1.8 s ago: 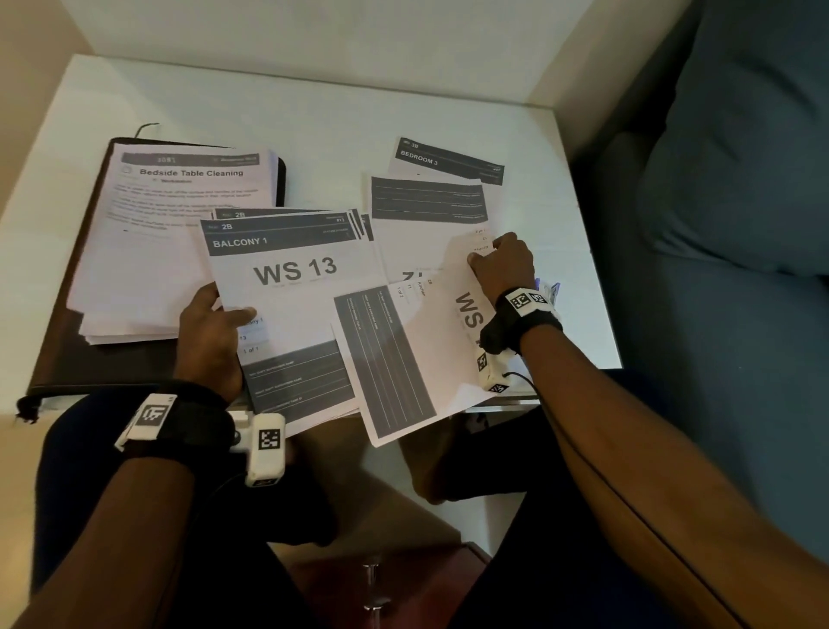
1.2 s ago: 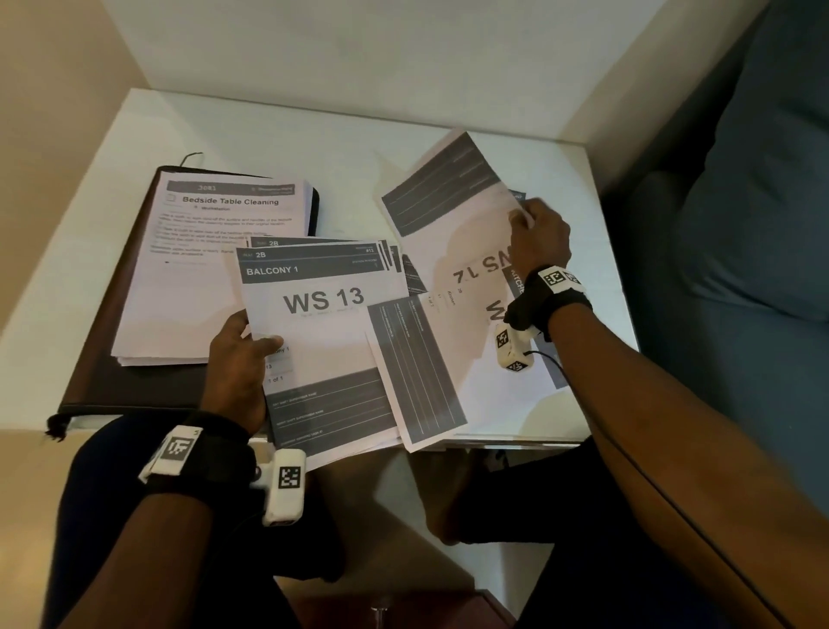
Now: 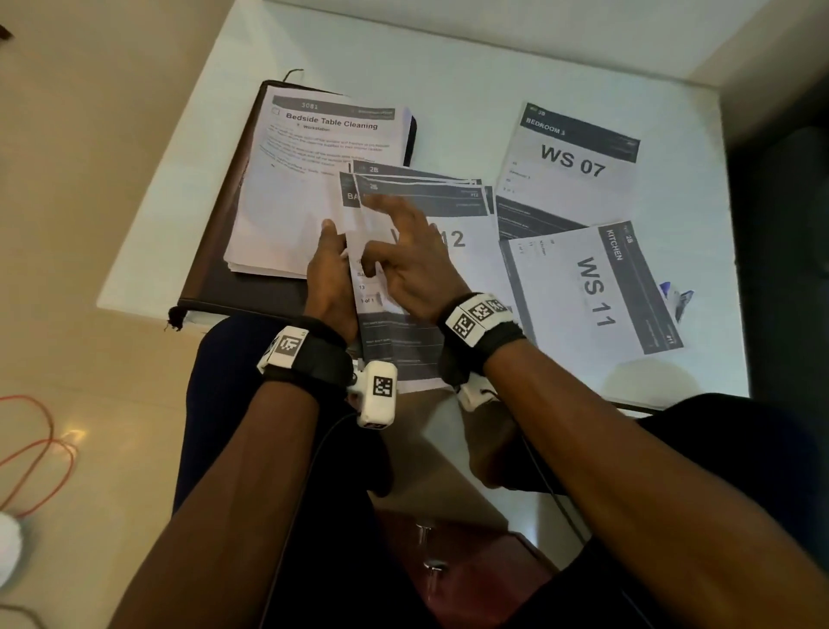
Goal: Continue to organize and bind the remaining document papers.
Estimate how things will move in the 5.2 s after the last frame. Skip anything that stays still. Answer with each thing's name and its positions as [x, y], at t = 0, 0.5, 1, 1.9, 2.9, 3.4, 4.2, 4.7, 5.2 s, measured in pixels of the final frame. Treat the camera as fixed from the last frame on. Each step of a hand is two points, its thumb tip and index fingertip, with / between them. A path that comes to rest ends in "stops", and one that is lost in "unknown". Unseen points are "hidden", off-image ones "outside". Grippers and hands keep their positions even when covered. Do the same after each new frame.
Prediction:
stack of printed WS sheets: [414, 266] [425, 277] [429, 281] [427, 280] [423, 286] [385, 272] [433, 281] [431, 279] [421, 308]
WS 12 kitchen sheet: [434, 279] [433, 287] [435, 290] [436, 289] [433, 290] [379, 253] hidden hidden hidden
WS 11 kitchen sheet: [586, 298] [586, 298] [580, 308] [595, 287] [556, 179] [455, 264] [448, 278] [444, 272] [382, 246]
WS 07 bedroom sheet: [567, 179] [567, 179] [567, 179] [567, 179] [567, 179] [567, 179] [571, 187] [607, 142] [467, 230]
left hand: [332, 229]/[376, 235] [388, 259]/[379, 248] [385, 271]/[376, 247] [387, 269]/[377, 245] [385, 269]/[383, 251] [369, 247]/[383, 248] [378, 249]/[382, 243] [374, 244]/[383, 246] [370, 236]/[385, 243]
right hand: [382, 270]/[367, 280] [497, 236]/[508, 204] [609, 281]/[644, 259] [630, 249]/[639, 246] [619, 188]/[589, 77] [434, 158]/[465, 160] [571, 240]/[636, 239] [629, 206]/[630, 209] [526, 293]/[527, 284]

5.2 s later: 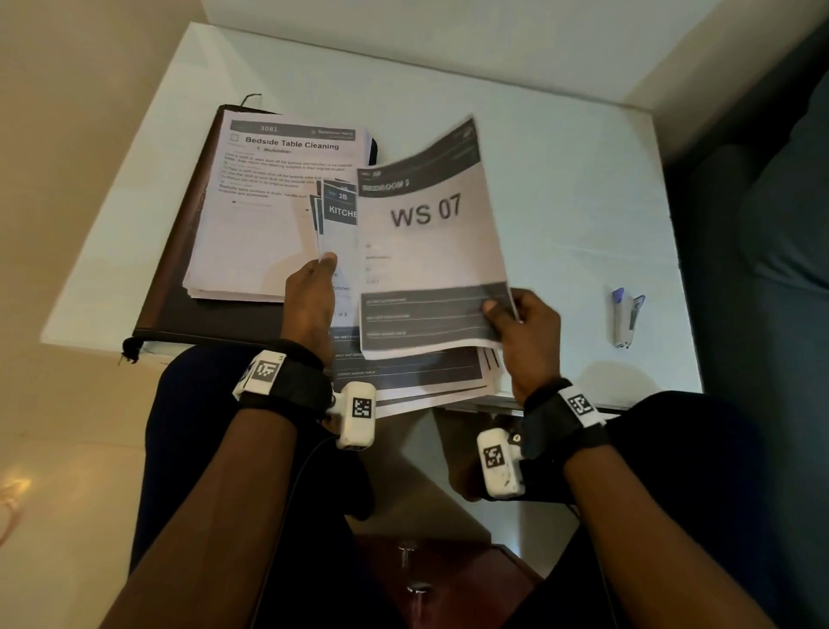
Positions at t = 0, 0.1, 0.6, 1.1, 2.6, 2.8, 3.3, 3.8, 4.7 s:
stack of printed WS sheets: [389, 324] [399, 314] [454, 232] [515, 228] [555, 213] [556, 214] [553, 217] [549, 258] [491, 352]
WS 11 kitchen sheet: [342, 266] [334, 223] hidden hidden hidden hidden hidden hidden hidden
WS 07 bedroom sheet: [430, 246] [415, 262] [458, 242] [537, 234] [598, 212] [597, 211] [594, 216] [604, 259] [541, 363]
small blue and white stapler: [626, 318] [626, 318] [626, 318] [626, 318] [626, 318] [626, 318] [626, 318] [626, 318] [698, 249]
left hand: [334, 255]/[350, 262] [336, 254]/[351, 260] [386, 244]/[381, 213] [457, 235]/[424, 183] [499, 166]/[478, 134] [496, 181]/[473, 142] [494, 209]/[490, 156] [509, 173]/[505, 181] [515, 269]/[522, 255]
right hand: [490, 304]/[491, 296] [480, 314]/[481, 306] [511, 271]/[523, 235] [543, 270]/[561, 246] [591, 220]/[612, 202] [587, 236]/[615, 220] [572, 259]/[599, 238] [589, 288]/[595, 258] [694, 250]/[671, 239]

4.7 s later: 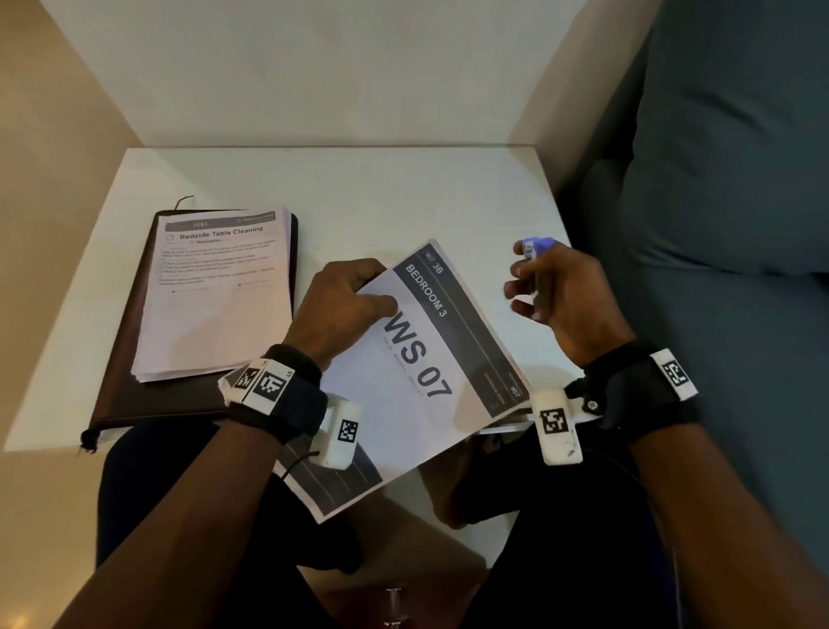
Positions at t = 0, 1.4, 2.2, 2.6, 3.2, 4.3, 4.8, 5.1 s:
stack of printed WS sheets: [389, 376] [335, 533] [331, 592] [334, 586] [328, 597] [360, 328] [402, 310] [408, 314]
WS 07 bedroom sheet: [389, 376] [335, 533] [331, 592] [334, 586] [328, 597] [360, 328] [402, 310] [408, 314]
small blue and white stapler: [536, 259] [528, 346] [518, 396] [521, 390] [541, 386] [492, 312] [540, 309] [537, 309]
left hand: [393, 304]/[398, 291] [435, 354]/[408, 358] [448, 384]/[414, 384] [453, 382]/[416, 380] [439, 376]/[414, 378] [264, 230]/[270, 247] [339, 244]/[345, 255] [341, 251]/[346, 260]
right hand: [530, 261]/[515, 255] [522, 362]/[478, 308] [487, 410]/[466, 380] [493, 404]/[472, 381] [512, 442]/[483, 355] [487, 305]/[484, 320] [536, 314]/[550, 318] [526, 303]/[554, 305]

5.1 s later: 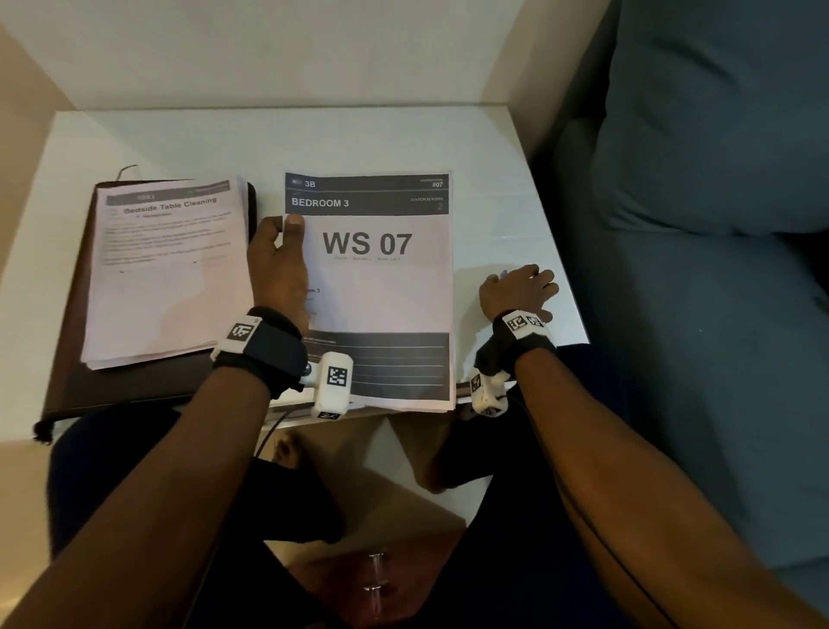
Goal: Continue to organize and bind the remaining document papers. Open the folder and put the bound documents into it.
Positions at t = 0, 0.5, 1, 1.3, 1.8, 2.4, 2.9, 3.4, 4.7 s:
stack of printed WS sheets: [370, 288] [273, 260] [181, 253] [187, 265] [222, 263] [392, 211] [421, 224] [429, 219] [429, 219]
WS 07 bedroom sheet: [370, 288] [274, 260] [182, 253] [188, 265] [223, 263] [392, 211] [421, 225] [430, 218] [430, 218]
small blue and white stapler: [508, 278] [516, 294] stops
Bedside Table Cleaning paper stack: [168, 270] [168, 270] [168, 270] [253, 354] [274, 349] [405, 300] [425, 305] hidden hidden
dark leather zip folder: [153, 305] [153, 305] [153, 305] [153, 305] [153, 305] [153, 305] [153, 305] [213, 293] [275, 268]
left hand: [297, 222]/[304, 232] [138, 189]/[161, 198] [90, 271]/[87, 271] [103, 279]/[88, 267] [154, 285]/[143, 276] [338, 245]/[330, 209] [370, 242]/[359, 218] [142, 272]/[130, 274] [229, 267]/[190, 212]
right hand: [496, 272]/[525, 273] [354, 267]/[344, 244] [238, 256]/[234, 243] [240, 263]/[251, 247] [273, 271]/[276, 261] [448, 219]/[445, 207] [468, 230]/[473, 222] [322, 259]/[329, 241] [294, 281]/[308, 249]

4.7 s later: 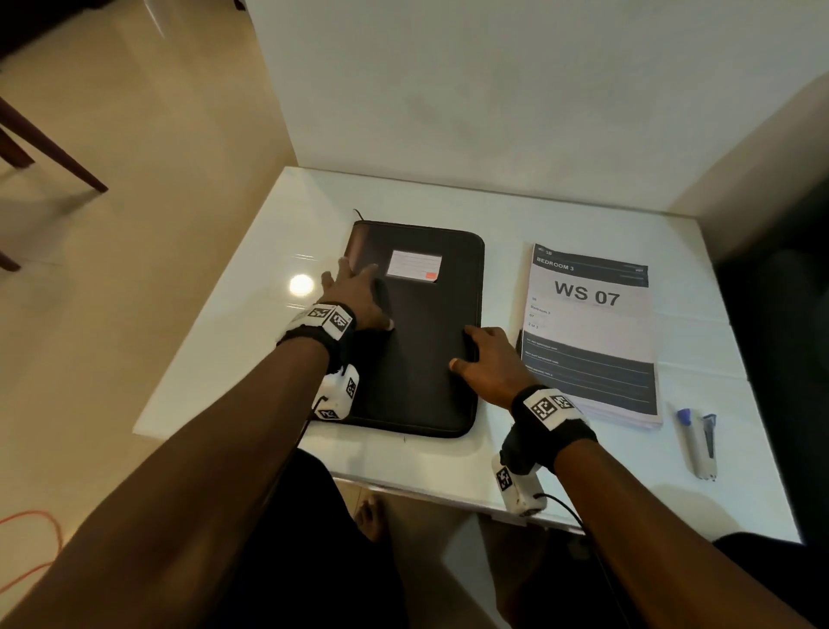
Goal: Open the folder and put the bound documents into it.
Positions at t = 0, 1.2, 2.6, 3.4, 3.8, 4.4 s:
left hand: [391, 330]/[369, 271] [395, 335]/[384, 273] [407, 294]/[374, 244] stops
right hand: [451, 361]/[468, 330] [370, 216]/[381, 202] [368, 214]/[368, 215] stops

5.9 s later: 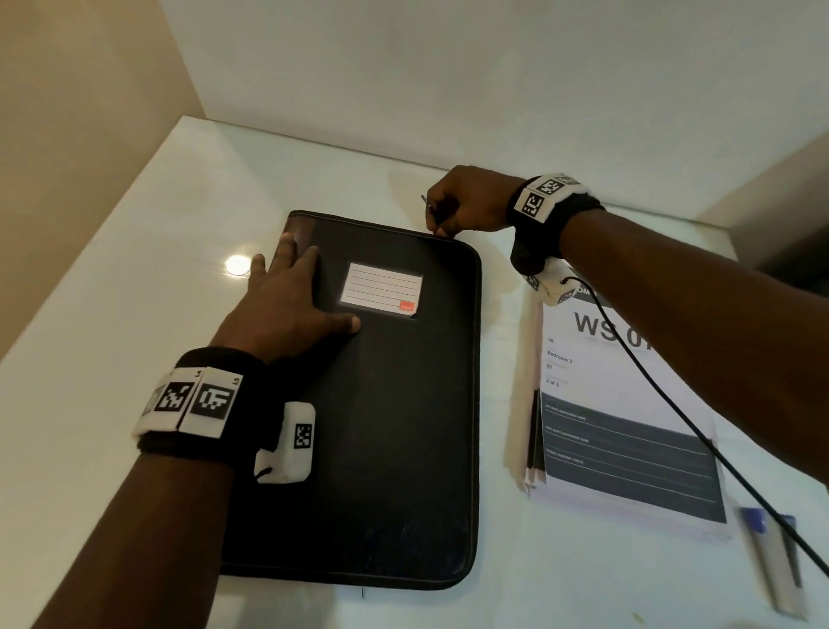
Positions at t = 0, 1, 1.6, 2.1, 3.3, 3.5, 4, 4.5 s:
dark leather zip folder: [356, 389] [355, 385] [359, 387] [360, 376] [352, 376] [350, 374] [350, 374] [353, 386]
left hand: [356, 323]/[309, 242] [357, 323]/[314, 243] [359, 327]/[320, 248] [361, 330]/[324, 258] [456, 513]/[433, 378] [474, 544]/[454, 397] [464, 580]/[466, 413] [469, 594]/[463, 432]
right hand: [446, 231]/[438, 230] [464, 234]/[459, 239] [496, 268]/[493, 267] [496, 297]/[493, 293] [491, 334]/[485, 324] [490, 334]/[482, 324] [487, 361]/[481, 349] [493, 403]/[484, 393]

